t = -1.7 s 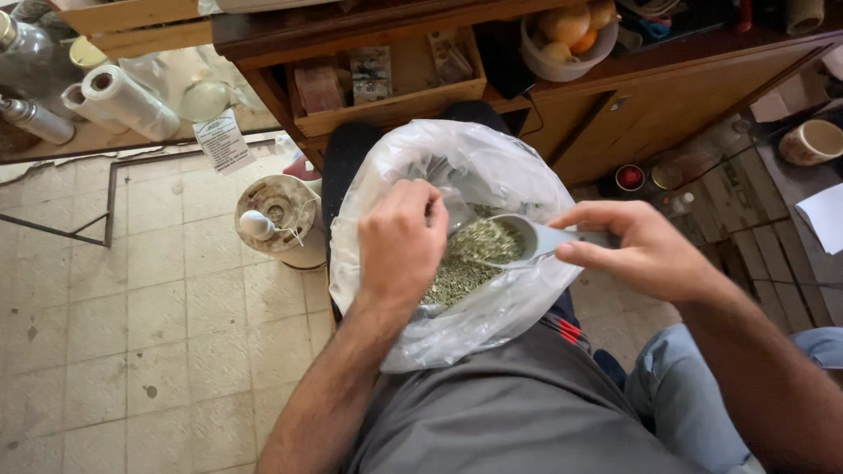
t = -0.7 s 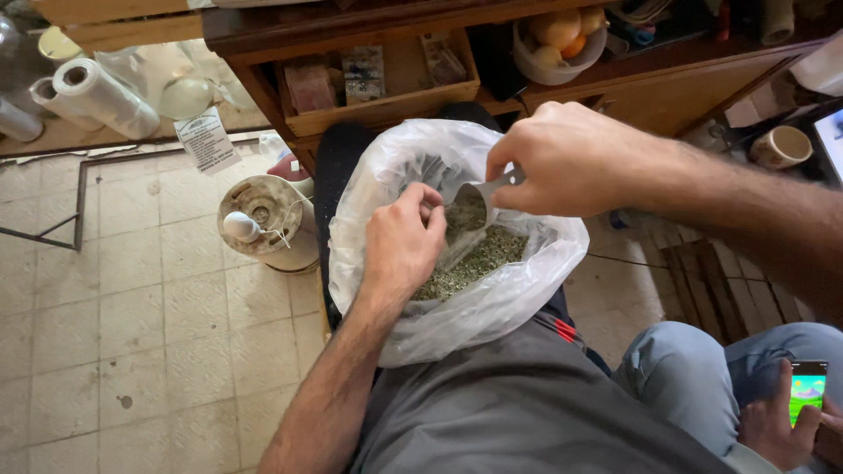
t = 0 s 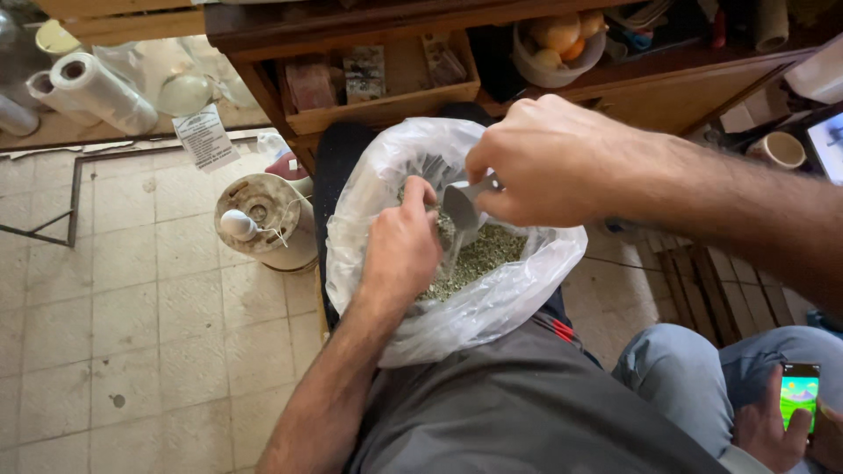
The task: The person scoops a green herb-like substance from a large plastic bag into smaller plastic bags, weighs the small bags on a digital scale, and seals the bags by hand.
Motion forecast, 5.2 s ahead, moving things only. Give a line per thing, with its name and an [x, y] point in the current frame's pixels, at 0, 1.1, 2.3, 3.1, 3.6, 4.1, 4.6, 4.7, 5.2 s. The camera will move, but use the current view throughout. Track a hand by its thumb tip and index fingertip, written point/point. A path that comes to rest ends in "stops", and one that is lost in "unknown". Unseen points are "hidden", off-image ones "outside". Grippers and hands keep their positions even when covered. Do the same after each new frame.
grey plastic scoop: [468, 201] [435, 143] [469, 179] [471, 151] [470, 131] [441, 110] [458, 49] [457, 57] [444, 127]
small clear plastic bag: [449, 244] [443, 233] [475, 234] [488, 209] [466, 211] [455, 185] [459, 162] [459, 166] [468, 200]
left hand: [436, 215]/[434, 203] [435, 209]/[448, 212] [458, 250]/[442, 251] [490, 206]/[457, 225] [484, 194]/[464, 156] [502, 192]/[495, 176] [466, 216]/[469, 211] [466, 225]/[463, 218] [459, 177]/[456, 172]
right hand: [479, 196]/[477, 191] [452, 210]/[468, 200] [495, 210]/[525, 224] [505, 176]/[542, 197] [493, 165]/[513, 194] [490, 146]/[499, 177] [518, 85]/[529, 132] [517, 93]/[533, 137] [480, 164]/[503, 189]

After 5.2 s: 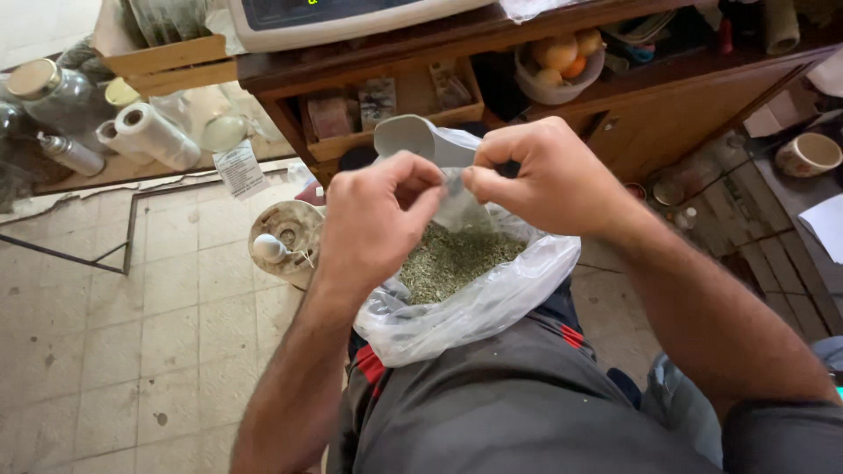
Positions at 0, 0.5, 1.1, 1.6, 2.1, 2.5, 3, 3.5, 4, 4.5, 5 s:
grey plastic scoop: [429, 145] [483, 224] [473, 275] [497, 251] [553, 257] [600, 236] [574, 191] [529, 172] [514, 170] [542, 179] [474, 258]
small clear plastic bag: [456, 208] [379, 194] [421, 210] [436, 204] [465, 244] [488, 231] [495, 225] [485, 219] [478, 222] [434, 201] [434, 189]
left hand: [446, 188]/[444, 184] [358, 163]/[357, 163] [420, 159]/[417, 161] [428, 180]/[430, 171] [463, 216]/[466, 229] [476, 186]/[464, 205] [506, 172]/[483, 206] [485, 182]/[471, 202] [481, 184]/[462, 208] [423, 146]/[409, 168] [420, 130]/[417, 150]
right hand: [464, 176]/[487, 197] [524, 223]/[503, 210] [497, 269]/[486, 271] [520, 251]/[503, 240] [588, 270]/[573, 242] [642, 253]/[631, 218] [601, 205]/[589, 171] [543, 167]/[537, 151] [530, 168]/[520, 158] [588, 167]/[548, 167] [502, 254]/[487, 259]

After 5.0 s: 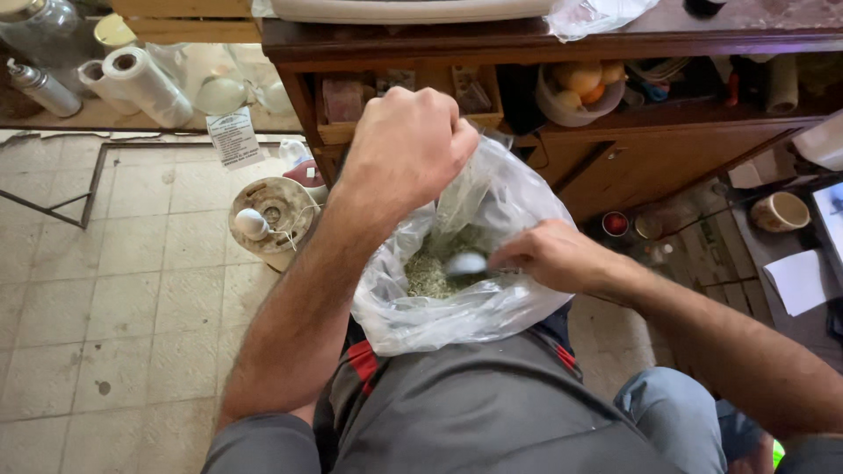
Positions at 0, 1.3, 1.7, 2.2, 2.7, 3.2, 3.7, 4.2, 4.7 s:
grey plastic scoop: [479, 265] [614, 193] [581, 161] [549, 168] [554, 169] [532, 246] [463, 270] [489, 251] [514, 247]
small clear plastic bag: [464, 191] [470, 211] [472, 223] [477, 227] [487, 226] [469, 188] [473, 181] stops
left hand: [462, 128]/[452, 148] [479, 156]/[465, 179] [488, 160]/[470, 188] [496, 170]/[481, 187] [498, 176]/[478, 195] [467, 122]/[456, 147] [472, 114]/[456, 139] [466, 126]/[453, 150] [466, 127]/[452, 152]
right hand: [509, 265]/[492, 268] [663, 207]/[639, 176] [620, 166]/[606, 143] [577, 158]/[565, 144] [580, 147]/[564, 155] [575, 241]/[569, 236] [487, 267]/[470, 268] [508, 246]/[494, 243] [538, 255]/[525, 235]

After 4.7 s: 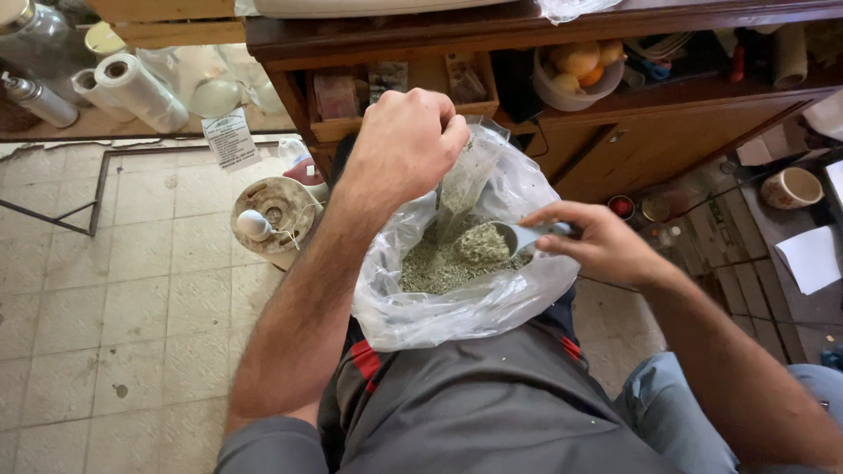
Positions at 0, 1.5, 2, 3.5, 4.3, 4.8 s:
grey plastic scoop: [512, 238] [531, 157] [562, 156] [501, 239] [579, 170] [496, 242]
small clear plastic bag: [468, 175] [464, 223] [467, 211] [453, 180] [451, 191] [424, 177]
left hand: [455, 119]/[444, 146] [486, 151]/[473, 175] [475, 153]/[466, 174] [437, 123]/[425, 150] [449, 131]/[439, 158] [383, 117]/[383, 129]
right hand: [537, 245]/[523, 226] [557, 139]/[553, 137] [611, 146]/[596, 151] [523, 228]/[501, 229] [622, 183]/[593, 156] [519, 249]/[508, 233]

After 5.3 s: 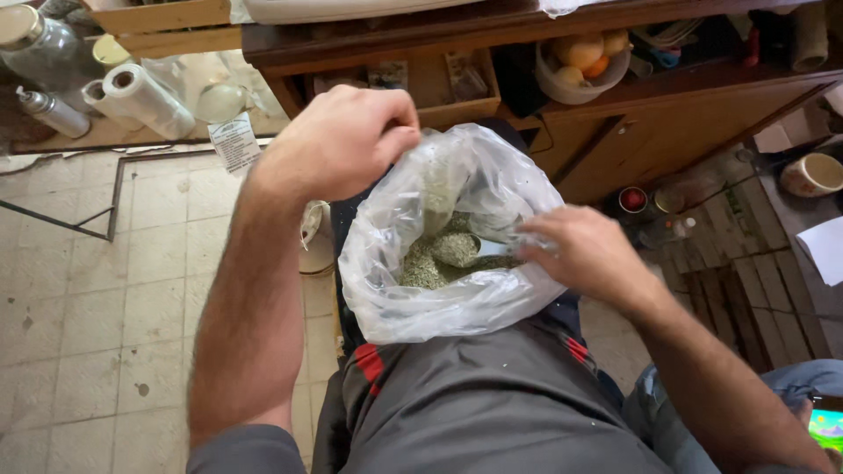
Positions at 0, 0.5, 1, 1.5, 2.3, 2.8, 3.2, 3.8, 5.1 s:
grey plastic scoop: [485, 249] [459, 239] stops
small clear plastic bag: [436, 184] [460, 153] [425, 130] [331, 110] outside hidden hidden hidden hidden
left hand: [415, 131]/[407, 147] [467, 164]/[443, 89] [455, 197]/[434, 170] [364, 125]/[345, 112] outside outside outside outside outside
right hand: [514, 257]/[511, 226] [450, 119]/[462, 110] [414, 81]/[425, 79] [322, 67]/[318, 57] [465, 103]/[455, 86] [521, 112]/[519, 101] [571, 62]/[572, 38] outside outside

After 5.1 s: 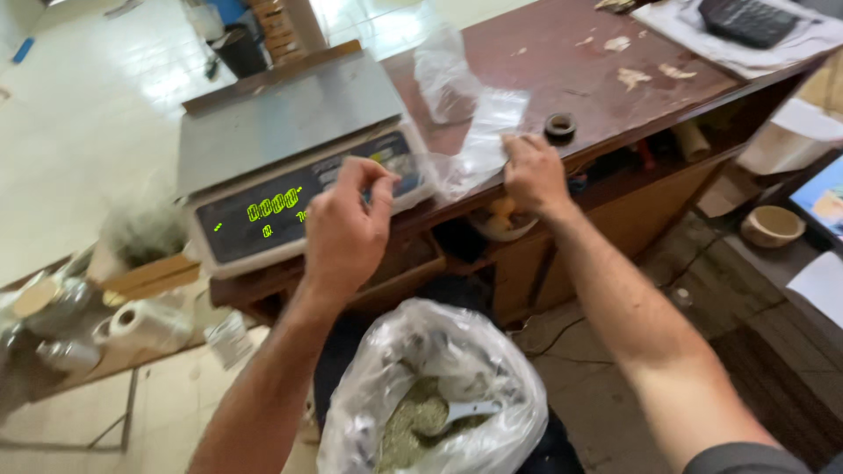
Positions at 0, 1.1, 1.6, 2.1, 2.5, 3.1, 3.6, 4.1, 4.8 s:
small clear plastic bag: [441, 175] [414, 364] [463, 455] [501, 472] [499, 466] [478, 446] outside [393, 469] [386, 454]
left hand: [389, 182]/[385, 180] outside [355, 445]/[359, 458] [378, 426]/[429, 414] [428, 422]/[425, 435] [388, 424]/[394, 430] [423, 433]/[388, 415] [417, 444]/[392, 409] [383, 422]/[381, 403]
right hand: [513, 157]/[500, 136] [464, 366]/[457, 365] [494, 407]/[479, 399] [538, 421]/[520, 408] [560, 419]/[538, 394] [579, 395]/[578, 393] [475, 441]/[471, 434] [415, 427]/[411, 431] [418, 413]/[417, 417]

